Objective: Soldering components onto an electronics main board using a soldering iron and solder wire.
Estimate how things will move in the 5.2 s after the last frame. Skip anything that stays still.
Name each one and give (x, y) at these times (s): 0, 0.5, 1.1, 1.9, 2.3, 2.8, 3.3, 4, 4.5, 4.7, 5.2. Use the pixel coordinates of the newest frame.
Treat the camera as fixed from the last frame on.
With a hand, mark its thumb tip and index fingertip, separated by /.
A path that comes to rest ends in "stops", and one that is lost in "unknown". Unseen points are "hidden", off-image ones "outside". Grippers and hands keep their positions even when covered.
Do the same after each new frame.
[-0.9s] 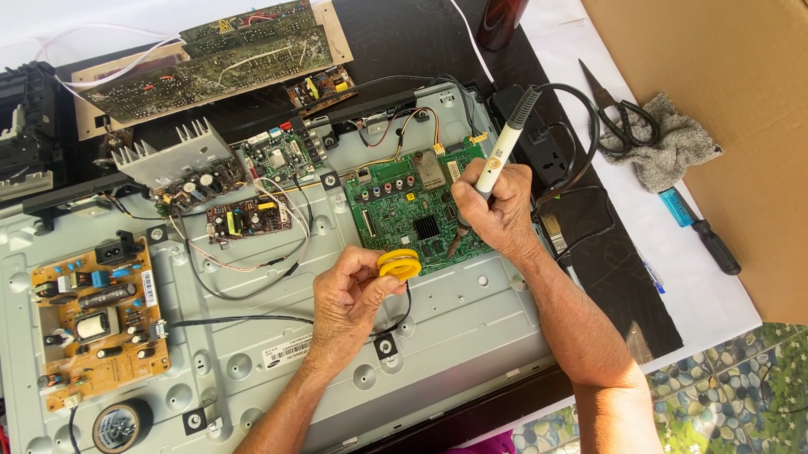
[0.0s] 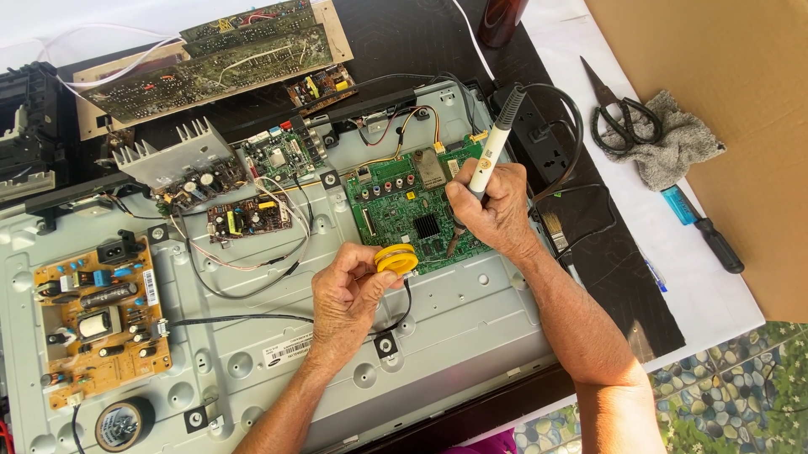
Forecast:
white soldering iron: (485, 170) (482, 169) (476, 159) (476, 153) (475, 158) (489, 156) (484, 158) stops
yellow solder wire spool: (396, 260) (396, 261) (395, 262) (389, 258) (387, 259) (390, 259) (389, 254) (391, 255) (387, 250) (371, 246) (380, 247)
left hand: (396, 266)/(390, 261) (396, 270)/(388, 264) (394, 270)/(387, 265) (388, 268)/(385, 262) (383, 270)/(382, 260) (387, 267)/(388, 257) (388, 264)/(388, 256) (389, 265)/(387, 260) (387, 262)/(384, 259) (371, 257)/(367, 253) (379, 257)/(376, 254)
right hand: (449, 181)/(458, 199) (449, 178)/(456, 195) (448, 166)/(455, 175) (444, 164)/(454, 169) (443, 163)/(454, 170) (465, 156)/(468, 182) (458, 164)/(463, 187) (456, 162)/(461, 182) stops

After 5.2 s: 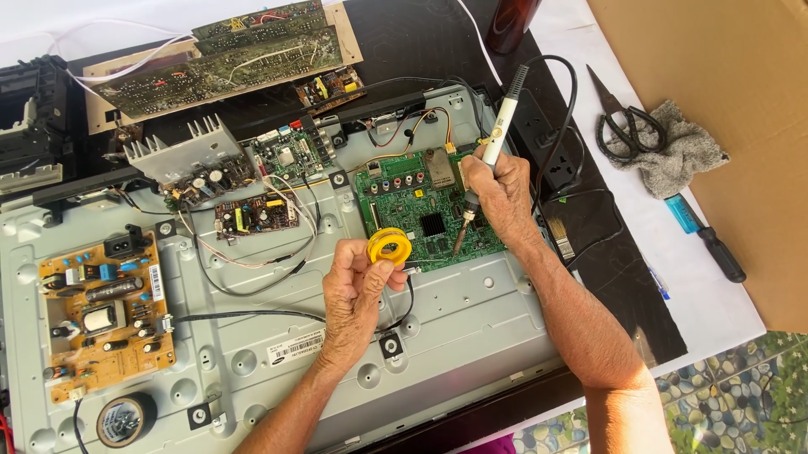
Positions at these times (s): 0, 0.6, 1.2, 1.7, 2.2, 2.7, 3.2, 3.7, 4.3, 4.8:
yellow solder wire spool: (389, 247) (398, 251) (392, 250) (372, 243) (376, 245) (375, 243) (363, 238) stops
left hand: (387, 258)/(384, 255) (397, 260)/(391, 258) (392, 261)/(387, 259) (373, 255)/(368, 256) (376, 256)/(369, 258) (377, 254)/(369, 258) (363, 249)/(359, 251) stops
right hand: (466, 161)/(468, 183) (463, 161)/(465, 181) (459, 165)/(465, 173) (466, 159)/(466, 188) (451, 168)/(453, 191) (448, 169)/(451, 184) (444, 170)/(450, 181) (454, 162)/(454, 177) stops

